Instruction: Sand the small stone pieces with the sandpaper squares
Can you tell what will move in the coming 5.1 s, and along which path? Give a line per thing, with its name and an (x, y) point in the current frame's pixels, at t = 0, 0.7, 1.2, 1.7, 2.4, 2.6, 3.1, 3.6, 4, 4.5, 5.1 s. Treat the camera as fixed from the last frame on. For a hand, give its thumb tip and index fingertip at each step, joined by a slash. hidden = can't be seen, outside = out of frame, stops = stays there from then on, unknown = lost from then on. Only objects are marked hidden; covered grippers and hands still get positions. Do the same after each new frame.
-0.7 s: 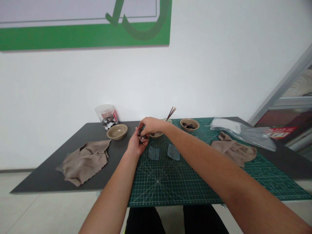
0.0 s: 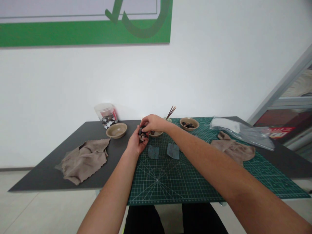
right hand: (145, 131)/(140, 128) (154, 131)/(153, 130) (142, 132)/(140, 130) (142, 132)/(140, 130) (152, 129)/(151, 126) (154, 132)/(154, 131) (143, 129)/(144, 129) (141, 139)/(139, 137) (140, 138)/(138, 136) (143, 128)/(141, 123) (154, 131)/(155, 130)

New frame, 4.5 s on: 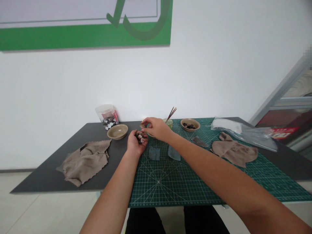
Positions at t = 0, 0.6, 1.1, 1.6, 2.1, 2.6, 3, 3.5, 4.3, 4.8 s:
handful of small dark stone pieces: (140, 137) (140, 136) (141, 136) (141, 137) (141, 138) (143, 140) (146, 140) (142, 137) (145, 140) (145, 141)
left hand: (139, 131)/(140, 130) (138, 130)/(142, 131) (139, 130)/(142, 130) (140, 130)/(143, 131) (138, 130)/(142, 132) (140, 129)/(145, 131) (142, 128)/(150, 131) (141, 131)/(146, 130) stops
right hand: (144, 129)/(142, 124) (155, 132)/(156, 131) (145, 130)/(144, 128) (146, 135)/(142, 132) (154, 134)/(157, 131) (139, 138)/(138, 134) (143, 135)/(143, 133) (155, 129)/(156, 124) (142, 138)/(140, 137) (145, 139)/(140, 137)

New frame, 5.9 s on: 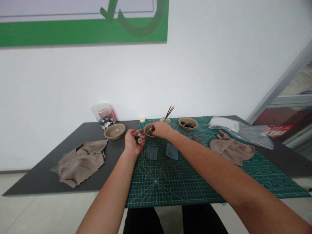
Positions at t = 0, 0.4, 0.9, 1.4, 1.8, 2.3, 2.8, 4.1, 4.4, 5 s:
handful of small dark stone pieces: (138, 138) (140, 138) (142, 138) (139, 139) (140, 138) (138, 139) (138, 139) (153, 131) stops
left hand: (136, 130)/(140, 130) (135, 126)/(143, 129) (137, 125)/(145, 129) (134, 130)/(140, 128) (138, 132)/(139, 128) (134, 129)/(140, 128) (133, 130)/(140, 127) (147, 129)/(142, 126) (146, 129)/(145, 126) (150, 130)/(149, 129)
right hand: (153, 133)/(153, 132) (139, 137)/(138, 134) (142, 137)/(139, 134) (154, 134)/(155, 131) (146, 129)/(146, 126) (144, 135)/(139, 133) (143, 137)/(137, 137) (156, 130)/(156, 129) (162, 130)/(161, 128) (222, 166)/(216, 164)

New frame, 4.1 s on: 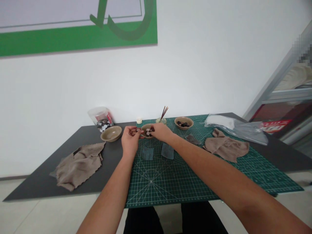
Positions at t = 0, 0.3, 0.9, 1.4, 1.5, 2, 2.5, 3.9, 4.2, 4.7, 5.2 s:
worn gray-brown sandpaper square: (192, 138) (192, 138) (192, 138) (192, 138) (192, 138) (192, 137) (192, 136) (195, 137) (192, 132) (178, 120) (173, 123)
small dark stone piece: hidden hidden hidden hidden hidden hidden hidden (173, 136) (170, 129) (172, 123) (168, 124)
left hand: (142, 131)/(136, 128) (141, 131)/(140, 127) (145, 131)/(144, 130) (139, 139)/(138, 133) (143, 141)/(141, 134) (169, 139)/(168, 134) (170, 131)/(170, 127) (173, 139)/(172, 133) (173, 133)/(170, 127) (173, 125)/(170, 122) (169, 126)/(167, 124)
right hand: (151, 131)/(151, 130) (156, 131)/(155, 129) (214, 164)/(209, 162) (211, 158)/(207, 152) (203, 157)/(200, 148) (184, 144)/(183, 140) (195, 137)/(194, 137) (189, 135)/(195, 137) (189, 133)/(195, 134) (176, 118)/(175, 116) (172, 122)/(172, 120)

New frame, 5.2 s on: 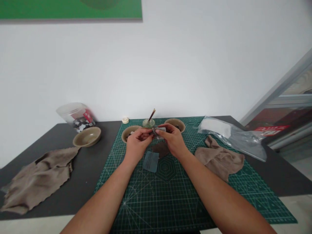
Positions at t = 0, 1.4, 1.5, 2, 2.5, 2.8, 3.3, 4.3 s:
worn gray-brown sandpaper square: (160, 131) (162, 144) (163, 144) (164, 144) (163, 139) (163, 140) stops
small dark stone piece: (153, 133) (154, 140) (155, 141) (155, 141) (155, 138) (154, 139) (155, 138) hidden
left hand: (154, 136)/(152, 132) (155, 143)/(153, 140) (155, 144)/(155, 141) (156, 144)/(154, 140) (155, 142)/(152, 136) (156, 143)/(154, 137) (155, 141)/(155, 139) (156, 147)/(157, 144)
right hand: (157, 132)/(158, 128) (157, 140)/(158, 139) (157, 139)/(159, 139) (157, 141)/(159, 140) (160, 139)/(161, 134) (159, 140)/(158, 137) (158, 140)/(159, 136) (159, 138)/(160, 138)

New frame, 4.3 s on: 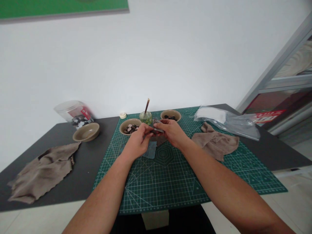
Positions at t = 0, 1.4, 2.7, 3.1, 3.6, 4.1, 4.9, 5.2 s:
worn gray-brown sandpaper square: (156, 127) (144, 125) (146, 123) (157, 122) (166, 155) (159, 168) (164, 159) (158, 162)
small dark stone piece: hidden hidden hidden (145, 122) (150, 130) (151, 132) (157, 138) (157, 139)
left hand: (152, 134)/(152, 131) (148, 127)/(145, 130) (147, 127)/(145, 130) (146, 126)/(142, 125) (151, 130)/(146, 126) (153, 132)/(151, 128) (159, 142)/(159, 135) (159, 143)/(159, 137)
right hand: (154, 124)/(155, 125) (151, 131)/(142, 123) (152, 131)/(144, 123) (159, 123)/(155, 120) (168, 157)/(169, 152) (159, 171)/(162, 170) (171, 159)/(164, 153) (160, 165)/(160, 161)

